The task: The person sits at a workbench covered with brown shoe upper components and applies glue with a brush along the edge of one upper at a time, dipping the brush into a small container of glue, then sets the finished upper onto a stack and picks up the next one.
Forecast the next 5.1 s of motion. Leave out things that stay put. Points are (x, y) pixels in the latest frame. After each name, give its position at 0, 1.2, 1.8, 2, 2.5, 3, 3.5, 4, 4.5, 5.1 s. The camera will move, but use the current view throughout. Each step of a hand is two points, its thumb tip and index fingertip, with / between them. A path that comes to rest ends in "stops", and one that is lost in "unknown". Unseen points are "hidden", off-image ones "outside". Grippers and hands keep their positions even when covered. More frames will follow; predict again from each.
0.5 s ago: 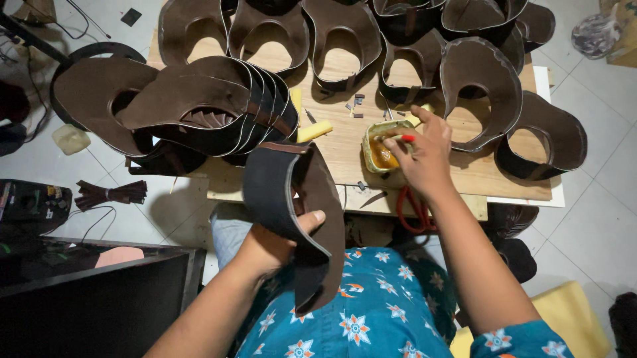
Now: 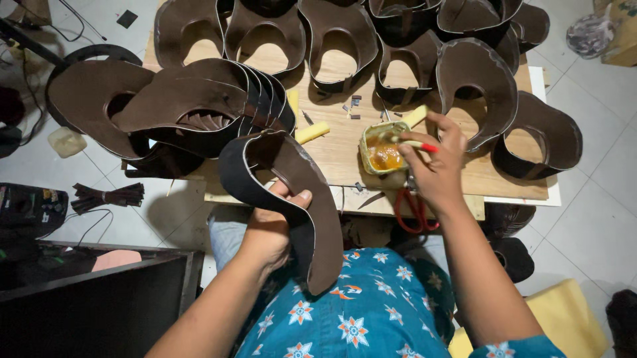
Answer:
brown and black shoe upper: (291, 204) (299, 200) (294, 216) (301, 221) (290, 214) (327, 240) (288, 201) (310, 230) (313, 234) (307, 239)
glue brush with red tip: (410, 144) (405, 194) (412, 199) (405, 188) (412, 201) (419, 159) (390, 150) (422, 167) (401, 164) (401, 168)
left hand: (307, 196)/(311, 184) (320, 191)/(325, 171) (327, 203)/(339, 200) (339, 214)/(351, 215) (322, 199)/(335, 199) (301, 204)/(313, 168) (277, 173)/(262, 133) (318, 189)/(324, 158) (324, 191)/(333, 157) (327, 203)/(331, 164)
right hand: (399, 151)/(402, 139) (386, 201)/(388, 195) (393, 200)/(395, 189) (384, 195)/(387, 183) (390, 207)/(392, 198) (410, 166)/(409, 154) (381, 158)/(385, 147) (407, 172)/(408, 159) (385, 170)/(385, 156) (385, 174)/(385, 162)

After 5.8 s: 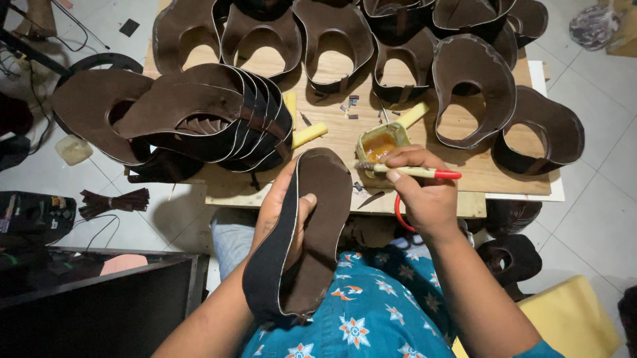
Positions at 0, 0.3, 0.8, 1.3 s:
brown and black shoe upper: (301, 235) (306, 238) (302, 236) (304, 222)
glue brush with red tip: (408, 171) (390, 168) (405, 140) (415, 140)
left hand: (314, 200)/(320, 159) (323, 202)/(326, 160) (322, 232)/(330, 198) (315, 204)/(311, 178)
right hand: (391, 176)/(389, 165) (375, 172)/(373, 159) (396, 143)/(403, 136) (406, 145)/(416, 135)

